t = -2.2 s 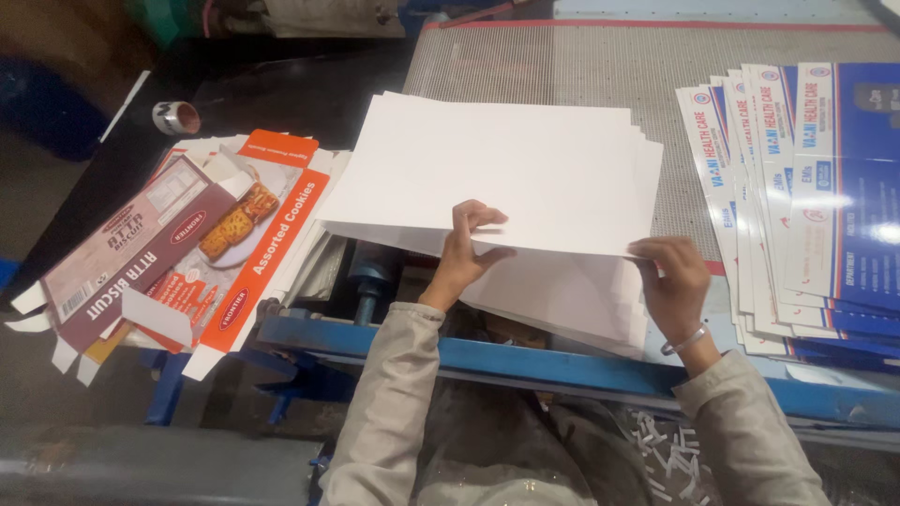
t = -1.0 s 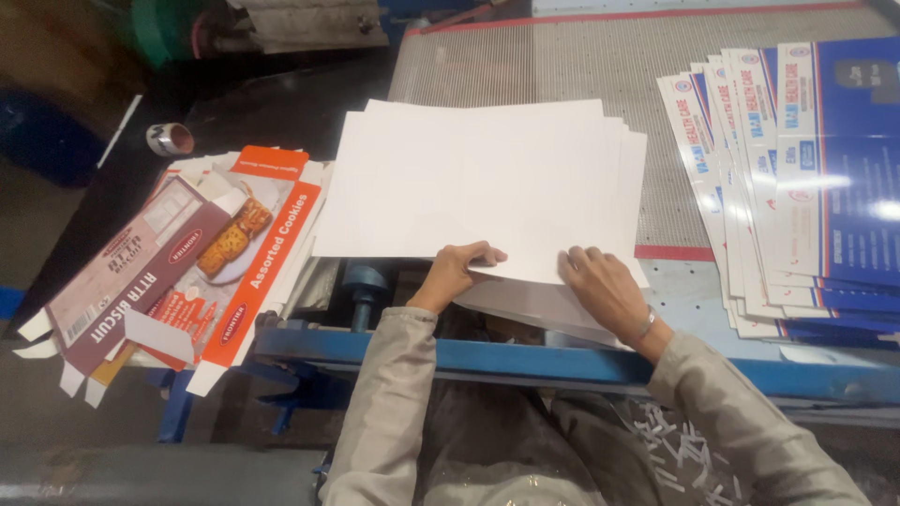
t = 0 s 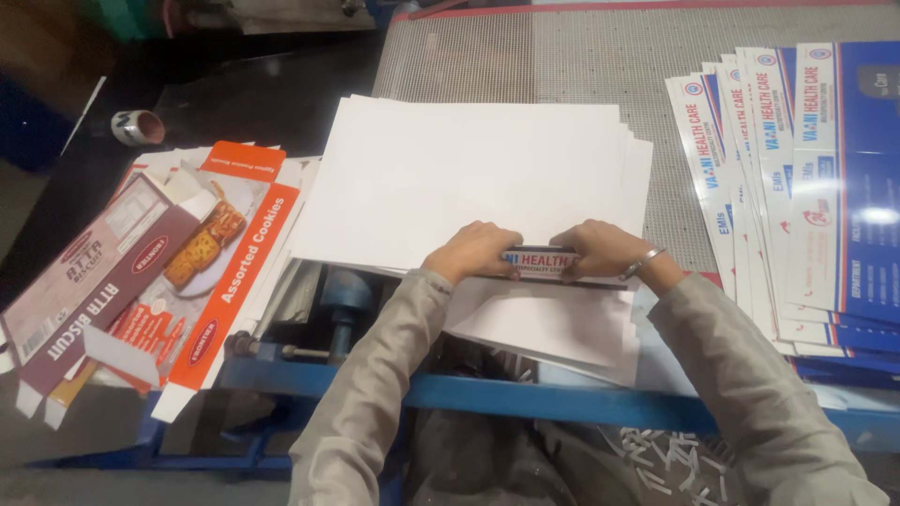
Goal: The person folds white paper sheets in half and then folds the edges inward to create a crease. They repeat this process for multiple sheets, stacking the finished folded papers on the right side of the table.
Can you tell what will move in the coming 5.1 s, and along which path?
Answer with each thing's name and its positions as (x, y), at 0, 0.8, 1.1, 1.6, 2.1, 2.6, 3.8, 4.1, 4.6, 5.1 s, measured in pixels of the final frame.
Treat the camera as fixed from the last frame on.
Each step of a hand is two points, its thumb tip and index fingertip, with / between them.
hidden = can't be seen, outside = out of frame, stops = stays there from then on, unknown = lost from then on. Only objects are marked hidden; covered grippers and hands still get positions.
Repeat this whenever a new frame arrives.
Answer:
white die-cut folder sheets with printed flap: (471, 190) (492, 176) (490, 187) (485, 174) (500, 184) (500, 178) (552, 158) (566, 149) (559, 143) (560, 129)
left hand: (516, 277)/(509, 254) (521, 209)/(507, 186) (514, 221)/(497, 195) (537, 210)/(528, 200) (559, 228)/(529, 202) (556, 226)/(533, 203) (451, 180)/(440, 177) (491, 238)/(478, 216) (494, 296)/(493, 287) (492, 280)/(476, 249)
right hand: (565, 278)/(559, 264) (545, 253)/(549, 240) (549, 300)/(539, 281) (531, 220)/(538, 207) (558, 270)/(552, 233) (574, 238)/(573, 218) (546, 311)/(539, 305) (520, 299)/(501, 282) (518, 294)/(505, 284) (495, 263)/(504, 249)

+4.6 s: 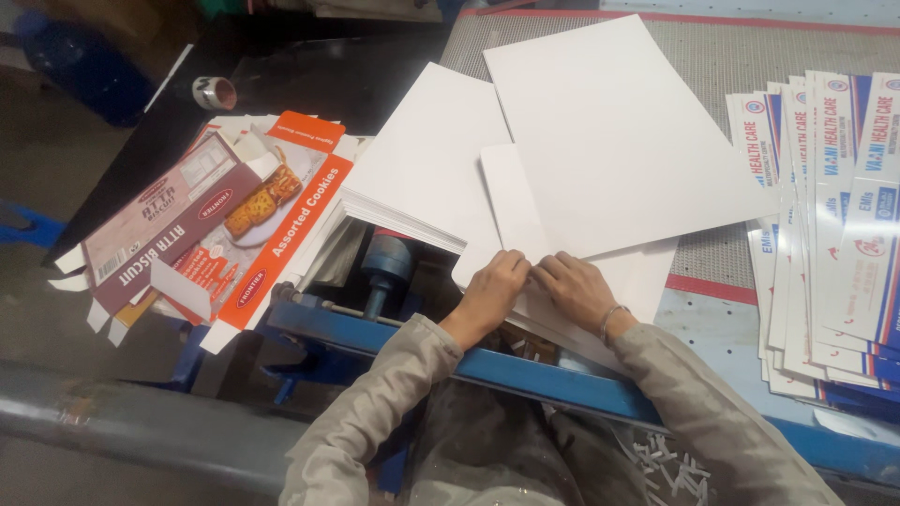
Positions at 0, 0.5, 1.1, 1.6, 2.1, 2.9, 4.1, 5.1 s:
white die-cut folder sheets with printed flap: (433, 162) (433, 162) (433, 162) (433, 162) (433, 162) (433, 162) (490, 211) (490, 210)
left hand: (525, 280)/(525, 272) (524, 268)/(513, 237) (567, 219)/(560, 206) (538, 190)/(538, 193) (521, 193)/(514, 199) (496, 188)/(509, 199) (462, 256)/(463, 258) (472, 263)/(467, 260)
right hand: (548, 283)/(537, 272) (530, 251)/(540, 240) (549, 255)/(560, 236) (543, 264)/(536, 231) (550, 261)/(543, 243) (527, 273)/(515, 267) (642, 357)/(635, 339) (647, 335)/(646, 329)

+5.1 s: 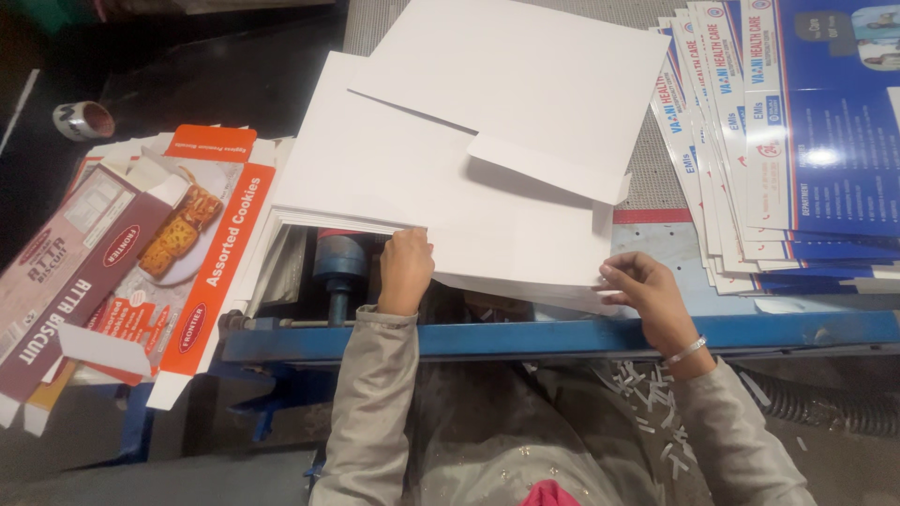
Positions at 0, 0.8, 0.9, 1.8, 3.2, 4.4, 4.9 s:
white die-cut folder sheets with printed flap: (436, 186) (434, 186) (436, 184) (441, 183) (424, 148) (428, 160) (441, 142)
left hand: (430, 243)/(424, 241) (442, 248)/(460, 227) (442, 252)/(459, 226) (472, 252)/(486, 236) (466, 186)/(449, 166) (393, 146)/(405, 143) (432, 146)/(432, 145)
right hand: (607, 269)/(604, 266) (612, 281)/(613, 225) (611, 288)/(617, 218) (561, 270)/(550, 245) (505, 219)/(498, 197) (471, 242)/(460, 227) (449, 227)/(450, 215)

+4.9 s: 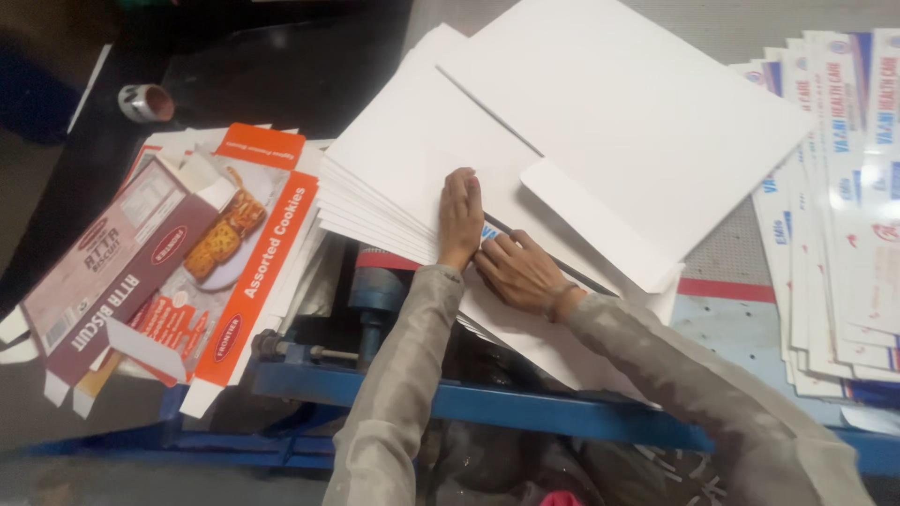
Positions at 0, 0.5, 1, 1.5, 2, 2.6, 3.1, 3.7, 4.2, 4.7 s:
white die-cut folder sheets with printed flap: (485, 171) (481, 165) (462, 183) (466, 170) (483, 166) (534, 170) (525, 180) (517, 164) (513, 161) (527, 155)
left hand: (475, 179)/(475, 173) (500, 190)/(466, 179) (548, 225)/(516, 208) (508, 200)/(479, 192) (431, 168)/(447, 191) (452, 191)/(436, 180) (521, 323)/(530, 301) (513, 301)/(493, 269) (506, 305)/(484, 255) (523, 301)/(507, 262)
right hand: (486, 272)/(488, 258) (515, 246)/(513, 220) (566, 302)/(563, 271) (567, 303)/(565, 273) (566, 325)/(559, 289) (550, 321)/(535, 316) (546, 316)/(534, 301) (520, 272)/(531, 263) (526, 269)/(530, 265) (531, 277)/(534, 280)

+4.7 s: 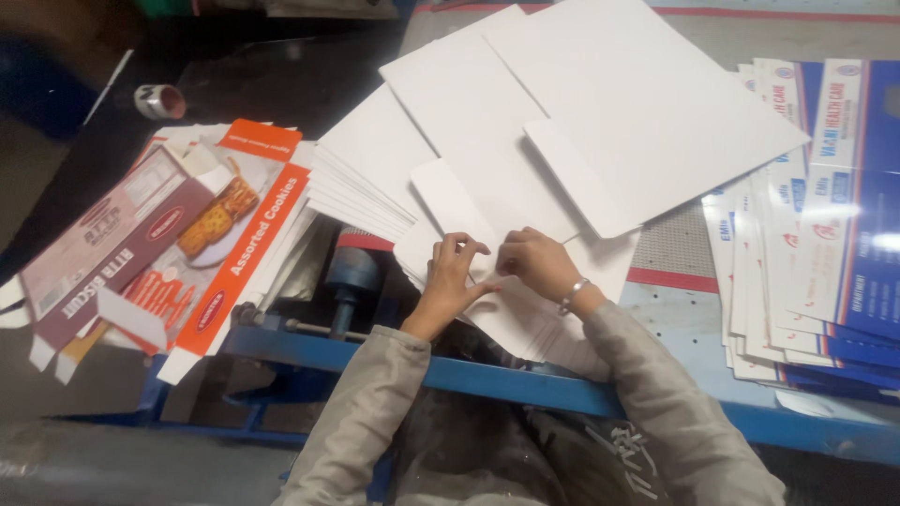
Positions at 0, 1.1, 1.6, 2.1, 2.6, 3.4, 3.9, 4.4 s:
white die-cut folder sheets with printed flap: (640, 112) (642, 105) (512, 190) (513, 188) (511, 188) (500, 177) (491, 169) (491, 166)
white die-cut folder sheets with printed flap: (506, 157) (508, 174) (473, 268) (470, 265) (459, 260) hidden hidden hidden
left hand: (496, 290)/(484, 253) (478, 245)/(498, 233) (542, 307)/(542, 307) (546, 319)/(540, 269) (542, 302)/(534, 281) (564, 265)/(554, 232) (618, 267)/(604, 264) (613, 266)/(607, 258)
right hand: (504, 267)/(506, 269) (619, 214)/(610, 191) (620, 325)/(606, 297) (625, 338)/(610, 312) (626, 316)/(626, 311) (634, 265)/(636, 259) (626, 261)/(629, 249) (623, 258)/(620, 251)

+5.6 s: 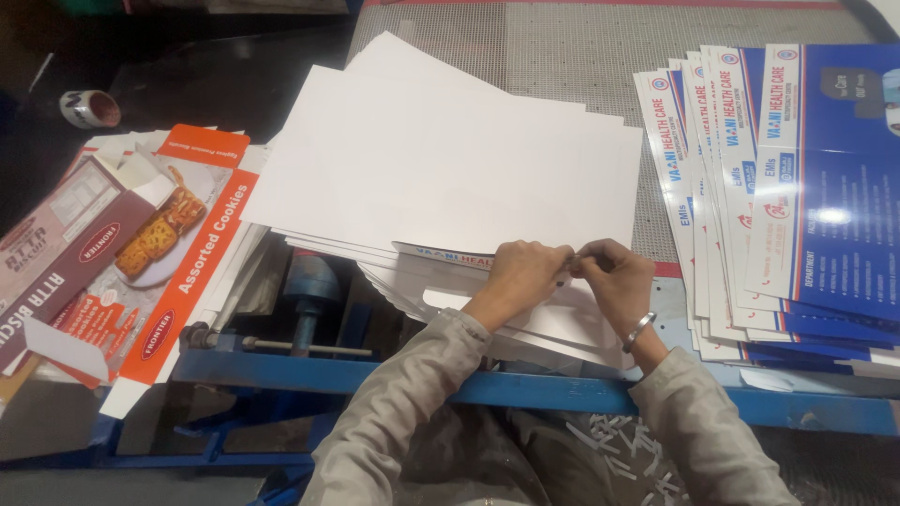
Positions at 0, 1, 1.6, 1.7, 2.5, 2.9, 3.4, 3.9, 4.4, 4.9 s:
white die-cut folder sheets with printed flap: (447, 171) (440, 177) (422, 187) (427, 187) (438, 182) (445, 179) (449, 185) (449, 188) (442, 183) (455, 170)
small white paper scrap: hidden (579, 250) (755, 449) (733, 467) hidden hidden hidden hidden hidden hidden
left hand: (559, 275)/(562, 263) (563, 267)/(569, 260) (561, 275)/(559, 265) (545, 270)/(541, 262) (531, 263)/(512, 253) (470, 234)/(444, 205) (473, 245)/(465, 199) (478, 238)/(471, 200) (537, 262)/(541, 224) (533, 263)/(520, 207)
right hand: (583, 255)/(580, 254) (579, 251)/(583, 252) (795, 409)/(796, 417) (717, 377)/(719, 365) (570, 271)/(574, 264) (573, 264)/(583, 277) (448, 297)/(436, 247) (541, 210)/(546, 171) (614, 163)/(649, 68) (549, 267)/(539, 213)

